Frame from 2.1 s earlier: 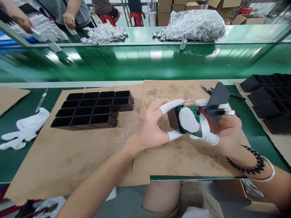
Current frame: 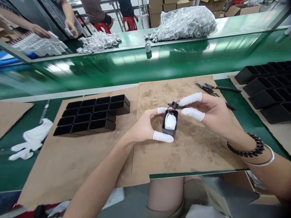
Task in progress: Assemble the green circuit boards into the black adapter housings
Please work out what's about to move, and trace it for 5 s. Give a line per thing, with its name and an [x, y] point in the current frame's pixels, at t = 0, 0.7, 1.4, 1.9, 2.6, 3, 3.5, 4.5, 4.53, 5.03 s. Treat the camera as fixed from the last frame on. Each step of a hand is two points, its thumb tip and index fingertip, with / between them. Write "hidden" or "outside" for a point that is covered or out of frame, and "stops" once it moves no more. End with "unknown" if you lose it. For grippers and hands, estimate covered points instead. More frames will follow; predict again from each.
black adapter housing: [170, 124] [173, 116] [181, 103] [181, 111] [183, 111] [182, 89] [171, 65] [143, 66] stops
green circuit board with plug cap: [170, 120] [174, 109] hidden hidden hidden hidden hidden hidden hidden hidden
left hand: [178, 143]/[178, 116] [171, 124]/[170, 113] [155, 112]/[157, 106] [176, 120]/[170, 100] [175, 119]/[171, 102] [173, 118]/[173, 106] [173, 117]/[173, 108] [173, 116]/[173, 106] [171, 115]/[172, 104] [156, 108]/[158, 99]
right hand: [180, 112]/[178, 105] [173, 116]/[175, 114] [177, 107]/[175, 100] [174, 105]/[168, 104] [178, 103]/[182, 104] [177, 89]/[180, 76] [169, 62]/[174, 59] [169, 67]/[163, 62] [169, 73]/[163, 69] [171, 93]/[166, 93]

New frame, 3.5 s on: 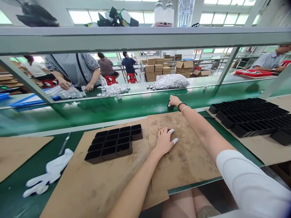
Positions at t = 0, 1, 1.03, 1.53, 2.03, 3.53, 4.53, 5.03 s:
black adapter housing: [171, 106] [161, 108] stops
smartphone: [162, 25] [162, 25] [162, 25] [162, 25] [162, 25] hidden [170, 87] [166, 89]
left hand: [176, 139]/[175, 132] [176, 138]/[174, 130] [175, 137]/[173, 130] [162, 133]/[162, 127] [167, 135]/[168, 127] [163, 136]/[169, 133] [164, 86]/[166, 85] [158, 86]/[161, 85]
right hand: [167, 103]/[169, 101] [169, 106]/[164, 103] [169, 109]/[165, 107] [171, 121]/[167, 122] [175, 114]/[175, 105] unknown

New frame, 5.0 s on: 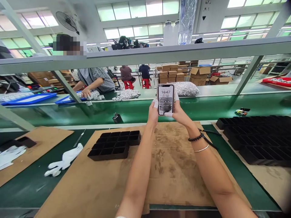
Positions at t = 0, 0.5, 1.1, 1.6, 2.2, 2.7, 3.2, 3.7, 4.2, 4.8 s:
left hand: [157, 97]/[160, 96] [169, 105]/[163, 95] [168, 103]/[163, 95] [171, 105]/[163, 96] [164, 103]/[165, 93] [163, 103]/[165, 94] [161, 99]/[164, 92] [158, 95]/[163, 98] [153, 93]/[160, 97] [153, 93]/[160, 97]
right hand: [161, 114]/[173, 91] [162, 117]/[172, 89] [162, 117]/[176, 87] [162, 117]/[175, 88] [165, 115]/[176, 89] [164, 115]/[176, 88] [166, 107]/[177, 90] [163, 119]/[172, 91] [158, 120]/[167, 91] [159, 120]/[166, 91]

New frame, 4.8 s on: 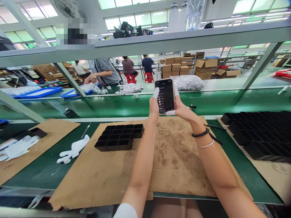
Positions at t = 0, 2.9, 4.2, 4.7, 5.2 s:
black adapter housing: [125, 144] [125, 144] [163, 160] [167, 164] [179, 164]
green circuit board with plug cap: [192, 108] [149, 109] [184, 141] [188, 156] [188, 166]
left hand: [157, 86]/[163, 90] [118, 116]/[121, 112] [170, 168]/[160, 148] [173, 179]/[167, 150] [180, 173]/[182, 147]
right hand: [163, 114]/[170, 84] [145, 108]/[147, 107] [184, 145]/[180, 139] [190, 161]/[187, 152] [186, 178]/[190, 154]

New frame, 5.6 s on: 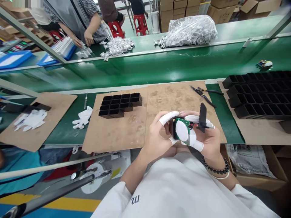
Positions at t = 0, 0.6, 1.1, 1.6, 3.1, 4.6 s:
black adapter housing: [173, 128] [172, 129] [171, 130] [172, 131] [171, 124] [159, 126]
green circuit board with plug cap: [183, 130] [181, 130] [179, 131] [178, 132] [174, 122] [164, 123]
left hand: [178, 134]/[179, 114] [178, 134]/[180, 115] [176, 133]/[179, 117] [176, 134]/[179, 118] [172, 128]/[172, 119] [166, 130]/[159, 117]
right hand: [180, 139]/[183, 121] [179, 140]/[182, 122] [178, 141]/[181, 123] [177, 141]/[181, 127] [176, 126]/[174, 127] [169, 130]/[163, 128]

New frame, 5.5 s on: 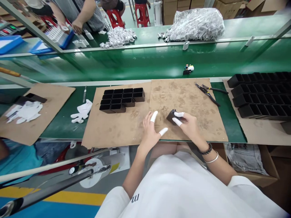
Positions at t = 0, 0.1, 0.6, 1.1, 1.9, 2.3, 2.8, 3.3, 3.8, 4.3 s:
black adapter housing: [173, 117] [172, 121] [177, 130] [167, 128] [184, 67] [178, 68] [168, 68] [153, 69] stops
black adapter housing: [116, 108] [116, 108] [116, 108] [116, 108] [116, 108] [116, 108] [116, 108] [117, 113] [161, 117] [171, 122]
green circuit board with plug cap: [189, 69] [189, 69] [189, 69] [189, 69] [189, 69] [149, 61] [144, 62] [151, 91] [192, 122] [183, 120]
left hand: [165, 128]/[157, 112] [172, 130]/[164, 113] [183, 136]/[172, 119] [160, 124]/[166, 123] [133, 122]/[131, 119] [128, 114]/[126, 111] [127, 113]/[127, 110] [118, 113]/[115, 108] [164, 117]/[164, 118] [173, 131]/[170, 113]
right hand: [172, 118]/[174, 117] [175, 118]/[176, 118] [179, 120]/[177, 124] [178, 132]/[177, 127] [185, 70]/[186, 64] [161, 67]/[155, 68] [159, 70]/[155, 69] [176, 101]/[175, 93] [196, 123]/[196, 116] [180, 128]/[183, 118]

